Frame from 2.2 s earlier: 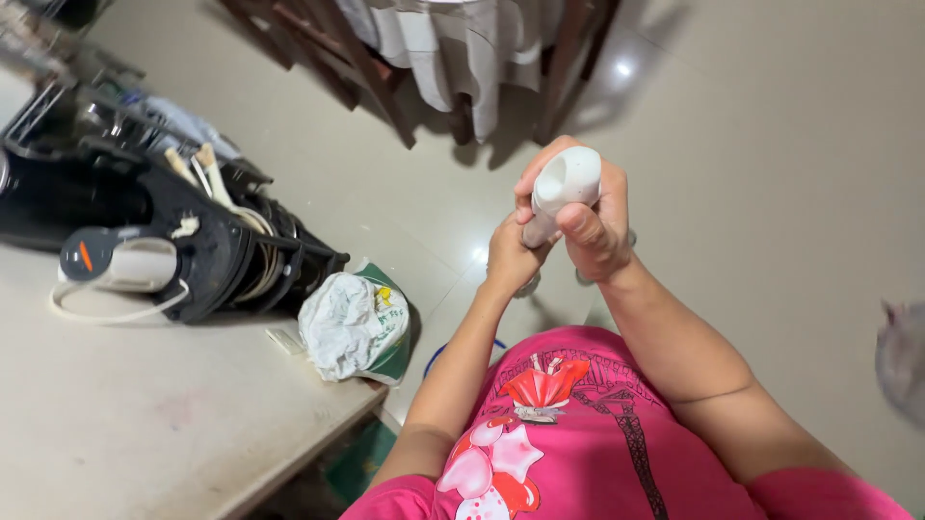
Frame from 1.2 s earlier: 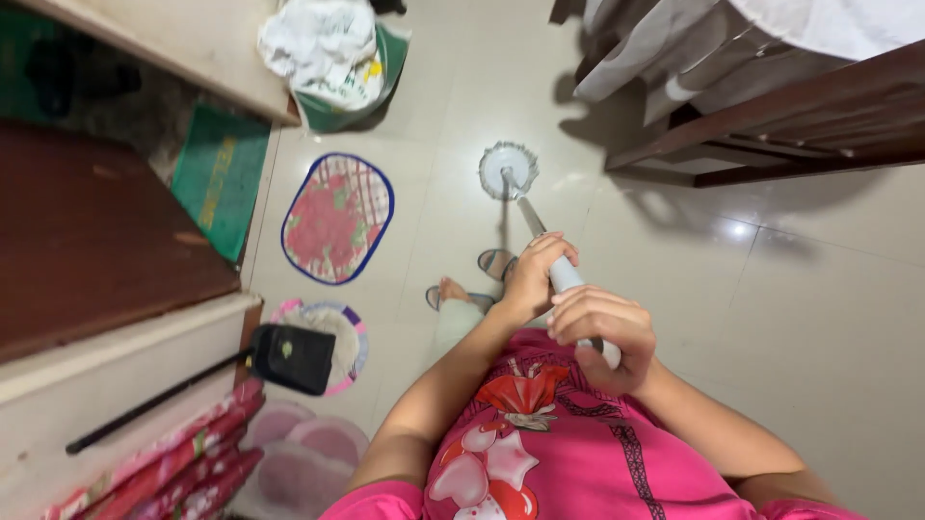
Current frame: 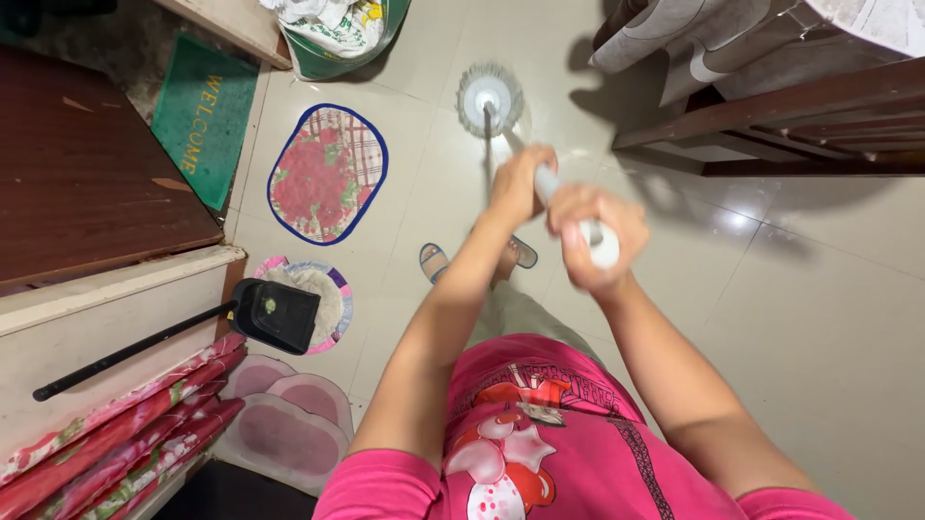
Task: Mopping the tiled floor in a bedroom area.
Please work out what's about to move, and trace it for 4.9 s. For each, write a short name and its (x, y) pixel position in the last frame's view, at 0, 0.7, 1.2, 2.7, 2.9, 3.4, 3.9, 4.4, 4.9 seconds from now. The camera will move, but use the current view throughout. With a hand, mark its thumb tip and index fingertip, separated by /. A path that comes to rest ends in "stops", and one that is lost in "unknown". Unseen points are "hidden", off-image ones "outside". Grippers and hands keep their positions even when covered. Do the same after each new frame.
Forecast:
white-handled spin mop: (520, 150) (424, 125) (382, 198) (406, 239) (384, 211) (372, 293) (296, 396) (275, 378) (328, 289)
left hand: (554, 183)/(549, 167) (455, 170)/(456, 168) (434, 263)/(436, 255) (465, 269)/(466, 265) (442, 244)/(443, 236) (447, 307)/(445, 304) (368, 366)/(368, 368) (344, 334)/(330, 324) (359, 282)/(348, 273)
right hand: (564, 222)/(565, 225) (432, 246)/(432, 251) (368, 378)/(373, 355) (439, 401)/(444, 386) (417, 351)/(425, 346) (425, 437)/(435, 422) (321, 475)/(340, 459) (265, 362)/(282, 345) (308, 199)/(320, 190)

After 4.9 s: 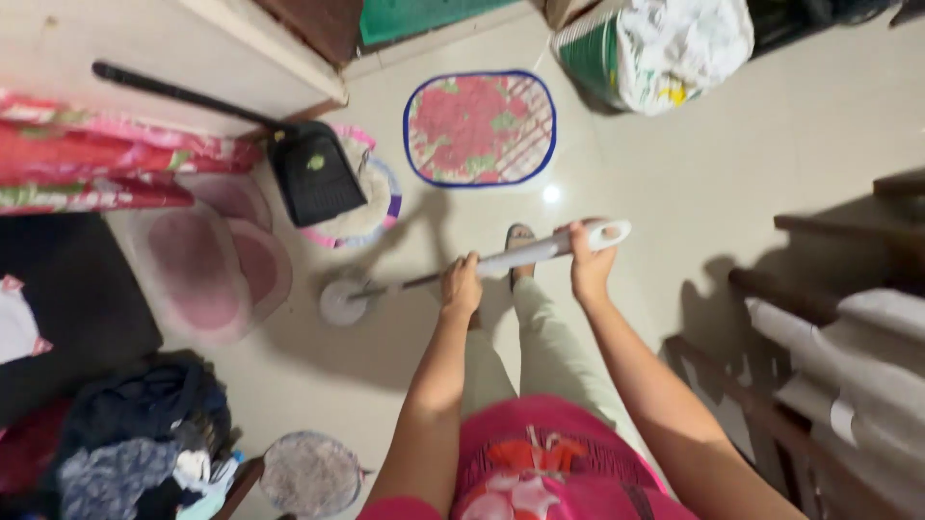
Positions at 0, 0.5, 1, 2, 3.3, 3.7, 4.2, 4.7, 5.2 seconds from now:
white-handled spin mop: (470, 269) (474, 233) (475, 238) (457, 259) (308, 310) (302, 306) (231, 317) (217, 340) (277, 317)
oval floral mat with blue trim: (480, 129) (480, 129) (480, 129) (451, 128) (194, 297) stops
black long-handled dustpan: (314, 169) (314, 169) (314, 169) (314, 169) (314, 169) (271, 168) (150, 265) (114, 280) (144, 275)
left hand: (476, 274)/(476, 258) (497, 221)/(496, 214) (505, 227)/(502, 219) (481, 238)/(478, 230) (326, 287)/(321, 280) (311, 292)/(303, 285) (234, 297)/(227, 295) (222, 310)/(225, 304) (295, 298)/(292, 289)
right hand: (576, 221)/(583, 220) (564, 147)/(595, 104) (532, 162)/(551, 162) (411, 141)/(419, 109) (219, 82)/(231, 47) (140, 153)/(133, 144) outside outside (316, 223)/(324, 221)

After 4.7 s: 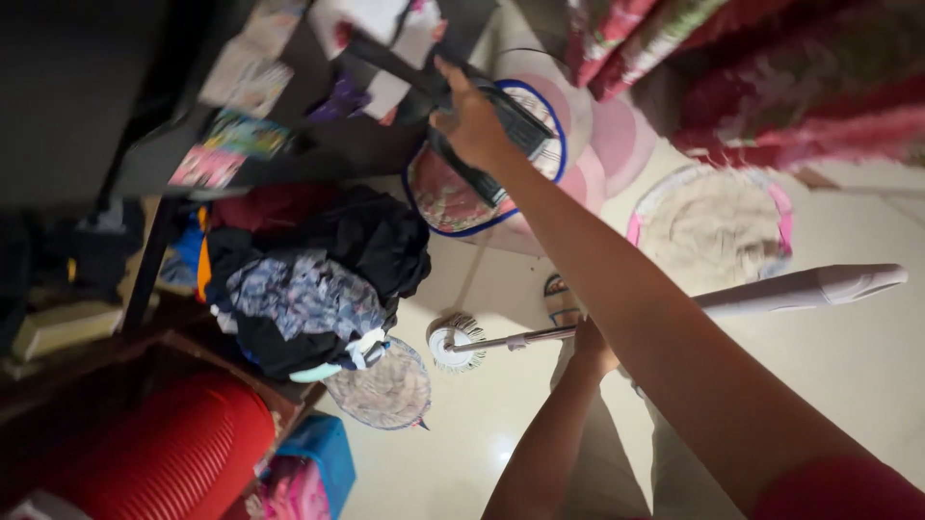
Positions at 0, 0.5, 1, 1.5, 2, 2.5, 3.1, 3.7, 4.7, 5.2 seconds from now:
white-handled spin mop: (571, 332) (634, 366) (627, 361) (622, 370) (590, 379) (623, 452) outside outside outside outside
round beige mat with pink patchwork trim: (710, 231) (710, 231) (702, 234) (715, 212) (599, 169) (548, 184) stops
left hand: (630, 333)/(618, 314) (677, 376)/(682, 365) (671, 372)/(668, 368) (672, 382)/(676, 376) (642, 392)/(649, 375) (662, 483)/(671, 472) outside outside outside outside
right hand: (433, 115)/(438, 60) (686, 279)/(686, 278) (677, 285)/(672, 292) (703, 239)/(725, 238) (623, 225)/(628, 208) outside/(911, 498) outside outside outside outside

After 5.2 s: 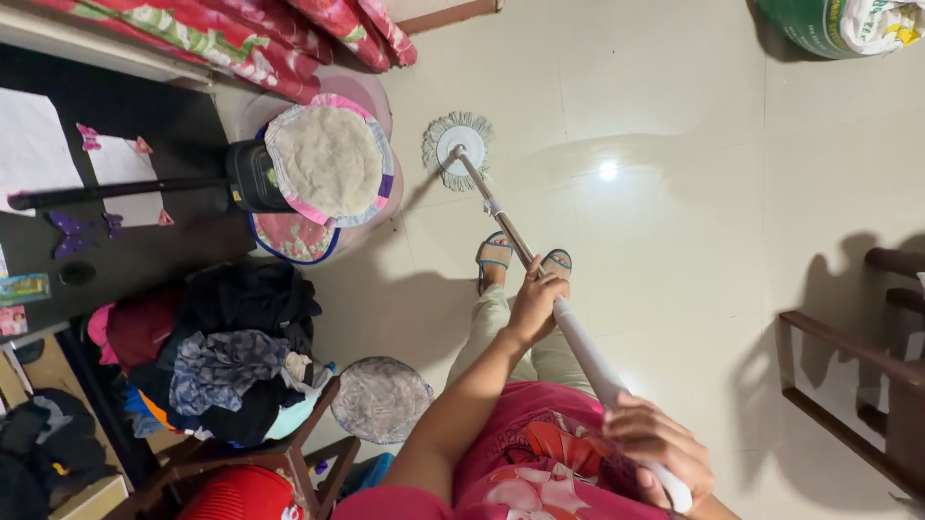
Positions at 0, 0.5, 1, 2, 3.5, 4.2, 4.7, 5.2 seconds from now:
white-handled spin mop: (523, 254) (542, 254) (524, 195) (493, 191) (682, 203) (762, 205) (812, 79) (886, 152)
left hand: (556, 293)/(561, 294) (570, 301)/(574, 299) (534, 235)/(536, 243) (515, 232)/(509, 231) (665, 255)/(670, 257) (736, 278)/(754, 268) (750, 151)/(759, 146) (819, 220)/(826, 219)
right hand: (639, 461)/(622, 448) (647, 462)/(633, 446) (576, 373)/(571, 372) (551, 342)/(547, 341) (782, 381)/(778, 381) outside/(895, 395) outside outside

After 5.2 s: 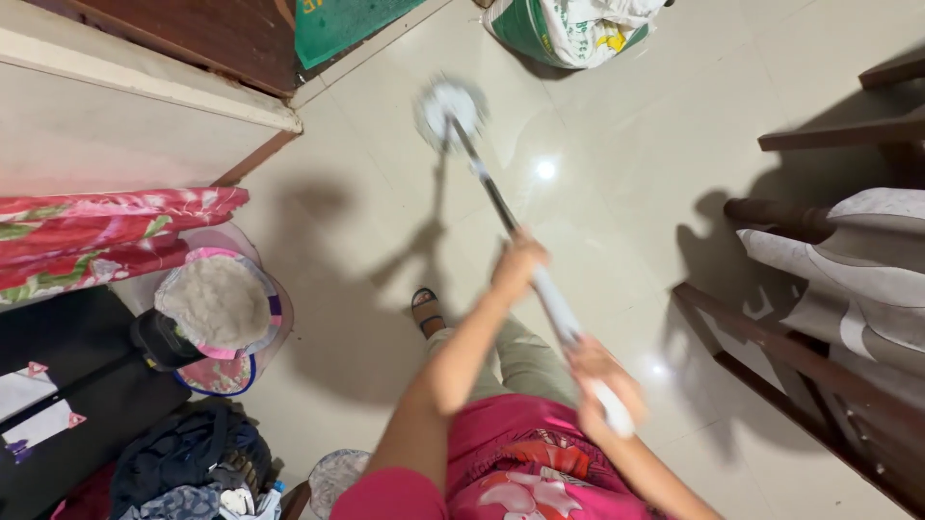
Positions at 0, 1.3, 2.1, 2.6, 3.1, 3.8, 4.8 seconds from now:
white-handled spin mop: (509, 222) (631, 236) (445, 243) (397, 191) (316, 180) (315, 222) (361, 148)
left hand: (538, 264)/(543, 262) (641, 285)/(647, 286) (500, 292)/(499, 286) (459, 226)/(461, 227) (384, 209)/(385, 210) (387, 233)/(383, 234) (432, 185)/(430, 177)
right hand: (586, 377)/(580, 373) (707, 404)/(698, 401) (498, 413)/(498, 411) (431, 326)/(430, 332) (344, 306)/(335, 305) (358, 353)/(349, 354) (415, 263)/(409, 258)

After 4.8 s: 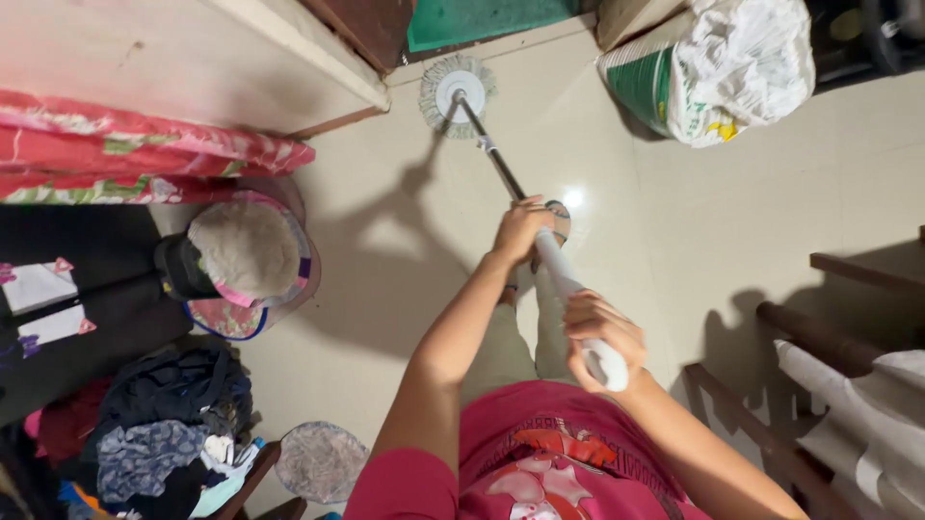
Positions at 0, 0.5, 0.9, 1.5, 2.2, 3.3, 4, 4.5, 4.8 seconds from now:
white-handled spin mop: (515, 191) (570, 114) (579, 143) (561, 156) (584, 327) (479, 358) (512, 461) (524, 454) (545, 453)
left hand: (545, 232)/(549, 225) (585, 173)/(591, 171) (606, 209)/(611, 205) (578, 207)/(584, 206) (586, 369)/(599, 368) (515, 373)/(516, 373) (542, 469)/(547, 469) (536, 458)/(543, 456) (561, 464)/(565, 463)
right hand: (570, 336)/(571, 333) (638, 253)/(642, 243) (714, 272)/(717, 268) (628, 355)/(635, 356) (603, 499)/(608, 504) outside outside outside outside

